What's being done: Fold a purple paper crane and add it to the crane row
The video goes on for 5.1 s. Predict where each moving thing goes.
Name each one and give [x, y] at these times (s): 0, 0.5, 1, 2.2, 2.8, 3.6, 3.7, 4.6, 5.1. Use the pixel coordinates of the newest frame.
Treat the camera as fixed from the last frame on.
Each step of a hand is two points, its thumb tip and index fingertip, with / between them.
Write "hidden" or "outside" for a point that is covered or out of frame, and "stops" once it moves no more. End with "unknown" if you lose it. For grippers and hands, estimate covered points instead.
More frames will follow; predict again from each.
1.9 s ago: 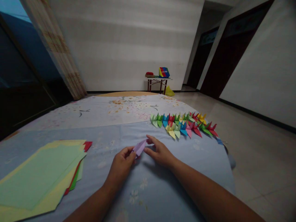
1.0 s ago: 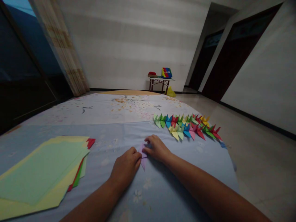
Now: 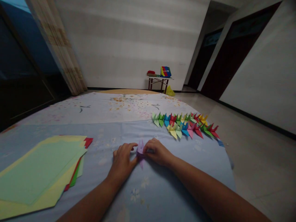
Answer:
left hand: [137, 156]/[138, 147] [138, 159]/[141, 156] [137, 162]/[143, 160] [135, 163]/[143, 157] [137, 163]/[143, 158] [135, 167]/[143, 162] [135, 167]/[144, 161] [136, 170]/[146, 164] [137, 169]/[146, 163]
right hand: [145, 155]/[144, 154] [145, 156]/[141, 154] [145, 159]/[140, 159] [146, 161]/[142, 157] [145, 160]/[141, 159] [149, 161]/[142, 158] [150, 159]/[144, 158] [149, 159]/[144, 156] [146, 159]/[142, 154]

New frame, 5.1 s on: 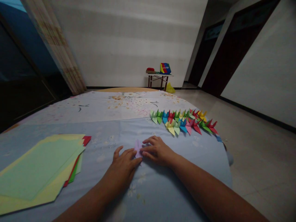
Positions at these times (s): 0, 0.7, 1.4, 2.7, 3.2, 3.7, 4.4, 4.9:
purple paper crane: [138, 151] [139, 152] [135, 146] [135, 158] [135, 161] [134, 161] [132, 159] [132, 159]
left hand: [134, 166]/[143, 160] [136, 155]/[135, 152] [137, 147]/[134, 140] [139, 149]/[143, 149] [138, 148]/[139, 152] [139, 148]/[141, 149] [137, 145]/[139, 146] [137, 145]/[139, 144]
right hand: [143, 156]/[139, 151] [141, 154]/[140, 147] [135, 150]/[137, 144] [139, 141]/[137, 140] [138, 145]/[137, 144] [139, 145]/[139, 145] [138, 146]/[137, 145] [138, 147]/[137, 146]

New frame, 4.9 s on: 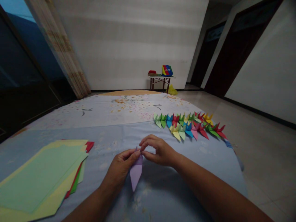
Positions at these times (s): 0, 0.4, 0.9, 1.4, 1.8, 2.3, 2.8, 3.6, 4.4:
purple paper crane: [136, 168] [135, 167] [135, 167] [135, 168] [135, 168] [136, 167] [136, 162] [139, 156] [140, 152]
left hand: [142, 152]/[143, 151] [140, 151]/[141, 152] [140, 151]/[140, 150] [141, 151]/[141, 152] [140, 152]/[140, 154] [140, 151]/[141, 153] [140, 152]/[141, 148] [139, 151]/[140, 148] [139, 150]/[139, 159]
right hand: [143, 154]/[142, 153] [143, 152]/[143, 151] [141, 153]/[141, 150] [142, 154]/[142, 155] [142, 153]/[141, 155] [140, 151]/[140, 153] [143, 141]/[142, 148] [142, 145]/[144, 146] [143, 145]/[144, 146]

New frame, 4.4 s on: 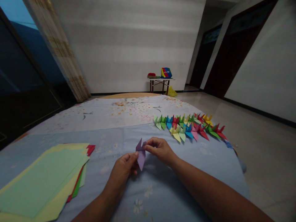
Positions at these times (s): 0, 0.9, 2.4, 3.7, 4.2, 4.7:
purple paper crane: [141, 154] [144, 156] [145, 159] [158, 135] [167, 132] [166, 132]
left hand: [140, 152]/[140, 161] [145, 159]/[145, 165] [147, 160]/[147, 167] [139, 152]/[141, 155] stops
right hand: [143, 147]/[145, 148] [144, 148]/[148, 153] [146, 144]/[153, 151] [162, 131]/[160, 131] [170, 127]/[169, 127] [170, 128]/[169, 127]

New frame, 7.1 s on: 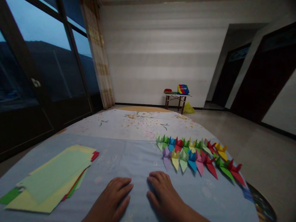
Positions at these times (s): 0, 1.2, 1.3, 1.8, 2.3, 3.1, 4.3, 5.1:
stack of colored paper sheets: [56, 174] [56, 174] [56, 174] [56, 174] [56, 174] [56, 174] [53, 173] [48, 181]
left hand: [127, 200]/[134, 187] [132, 209]/[136, 192] [131, 205]/[135, 190] [129, 201]/[136, 188] [130, 200]/[136, 188] [130, 208]/[135, 195] [97, 153]/[90, 155] [80, 179]/[79, 161]
right hand: [151, 195]/[146, 182] [154, 186]/[154, 176] [153, 183]/[154, 174] [153, 182]/[153, 174] [153, 183]/[154, 177] [154, 186]/[154, 180] stops

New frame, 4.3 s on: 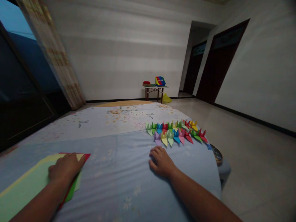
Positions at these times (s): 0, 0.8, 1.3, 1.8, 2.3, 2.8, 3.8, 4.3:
stack of colored paper sheets: [39, 184] [39, 193] [35, 191] [32, 191] [34, 187] [32, 190] [43, 185] hidden
left hand: [87, 153]/[78, 158] [73, 183]/[66, 168] [53, 176]/[54, 169] [67, 184]/[65, 183] [61, 178]/[63, 174] [46, 179]/[51, 178] [54, 170]/[49, 176] unknown

